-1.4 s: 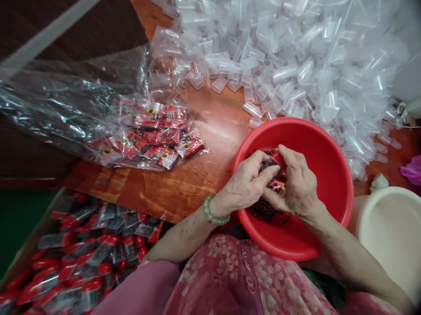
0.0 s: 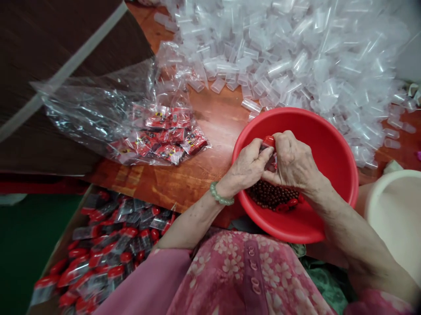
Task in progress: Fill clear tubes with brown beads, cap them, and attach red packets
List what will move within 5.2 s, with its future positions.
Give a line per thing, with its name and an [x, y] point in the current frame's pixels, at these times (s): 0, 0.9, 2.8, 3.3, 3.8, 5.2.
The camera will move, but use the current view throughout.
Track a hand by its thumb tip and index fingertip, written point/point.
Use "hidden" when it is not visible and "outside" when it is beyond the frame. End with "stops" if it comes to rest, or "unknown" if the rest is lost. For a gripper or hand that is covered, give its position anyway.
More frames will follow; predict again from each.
clear plastic tube: hidden [280, 155] [270, 174] [290, 165] [285, 177] [275, 172]
left hand: [273, 147]/[268, 154] [128, 225]/[130, 215] [277, 176]/[277, 156] [297, 180]/[293, 150] [294, 194]/[299, 163] [291, 184]/[285, 167]
right hand: [255, 162]/[265, 143] [281, 157]/[278, 154] [271, 185]/[264, 173] [297, 178]/[285, 159] [300, 208]/[288, 205] [309, 176]/[300, 168]

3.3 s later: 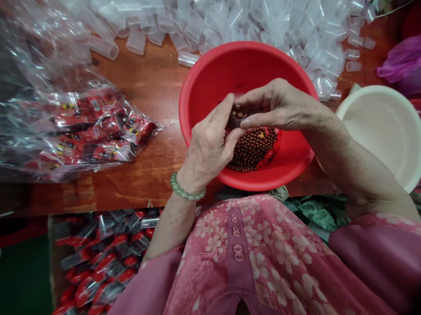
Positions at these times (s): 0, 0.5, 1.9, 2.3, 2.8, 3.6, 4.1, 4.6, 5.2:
clear plastic tube: [237, 115] [238, 132] [225, 129] [224, 130] [222, 129] [224, 132] [225, 123] [224, 126] [228, 125]
red tube cap: hidden hidden [250, 114] [246, 119] [236, 114] [235, 122] [244, 101] [232, 108] [232, 108]
left hand: [250, 130]/[238, 96] [251, 146]/[248, 110] [243, 136]/[235, 120] [243, 137]/[237, 124] [240, 136]/[233, 123] [239, 139]/[238, 126] [235, 133]/[233, 110] [235, 136]/[230, 103] [235, 135]/[231, 97]
right hand: [244, 127]/[230, 110] [273, 159]/[262, 161] [261, 121]/[252, 116] [257, 115]/[249, 107] [233, 107]/[225, 105] [236, 124]/[232, 124] [243, 105]/[242, 91] [232, 112]/[235, 102] [233, 112]/[236, 102]

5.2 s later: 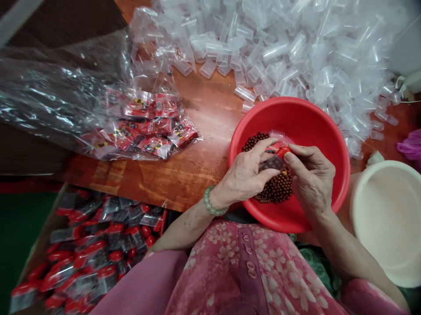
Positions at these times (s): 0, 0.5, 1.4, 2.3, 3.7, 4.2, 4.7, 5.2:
clear plastic tube: [272, 162] [274, 163] [268, 159] [298, 190] hidden hidden hidden hidden
red tube cap: [283, 151] [283, 155] [274, 147] [307, 171] hidden hidden hidden hidden
left hand: [277, 173]/[281, 141] [277, 173]/[283, 140] [277, 166]/[278, 142] [341, 253]/[313, 157] unknown
right hand: [283, 155]/[288, 148] [284, 157]/[287, 151] [261, 172]/[278, 142] [269, 195]/[284, 157] [311, 177]/[301, 177] unknown

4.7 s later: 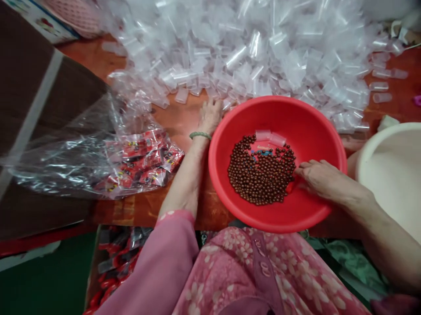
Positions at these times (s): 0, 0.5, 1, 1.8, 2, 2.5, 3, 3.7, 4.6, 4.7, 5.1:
clear plastic tube: [278, 139] [278, 139] [274, 142] [260, 151] [250, 168] [246, 177] [254, 171] [251, 176] [251, 164] [253, 163] [254, 157]
right hand: [301, 179]/[296, 179] [289, 151]/[292, 150] [269, 157]/[272, 151] [264, 159]/[265, 161] [254, 179]/[251, 179] [248, 190]/[239, 179] [256, 186]/[243, 167] [258, 188]/[265, 173] [254, 175]/[269, 169] [259, 171]/[271, 165] [297, 163]/[287, 159]

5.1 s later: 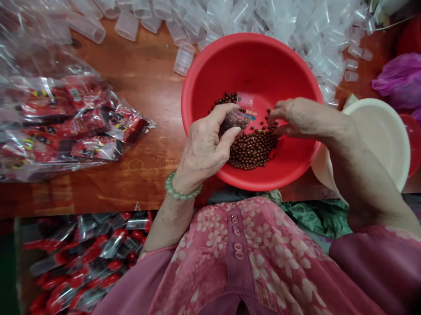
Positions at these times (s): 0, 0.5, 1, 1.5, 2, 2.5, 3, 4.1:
clear plastic tube: [235, 120] [233, 122] [249, 142] [241, 141] [237, 139] [234, 142] [244, 141] [234, 143]
red tube cap: hidden [272, 153] [266, 135] [255, 136] [249, 132] [243, 133] [251, 134] [237, 131]
left hand: [244, 130]/[243, 113] [239, 131]/[241, 125] [250, 152]/[253, 144] [251, 148]/[254, 142] [248, 143]/[251, 143] [246, 138]/[251, 129] [251, 144]/[257, 127] [239, 144]/[243, 107]
right hand: [278, 133]/[268, 129] [277, 149]/[281, 151] [277, 139]/[269, 127] [261, 142]/[255, 136] [255, 141]/[247, 138] [251, 157]/[240, 138] [252, 144]/[254, 130] [228, 154]/[231, 125]

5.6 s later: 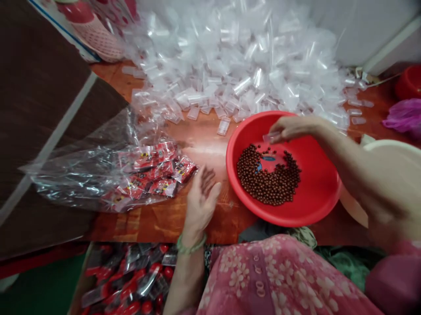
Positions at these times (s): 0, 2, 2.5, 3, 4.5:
large red plastic basin: [284, 168] hidden outside hidden outside
right hand: [266, 136]/[272, 135] outside outside outside outside

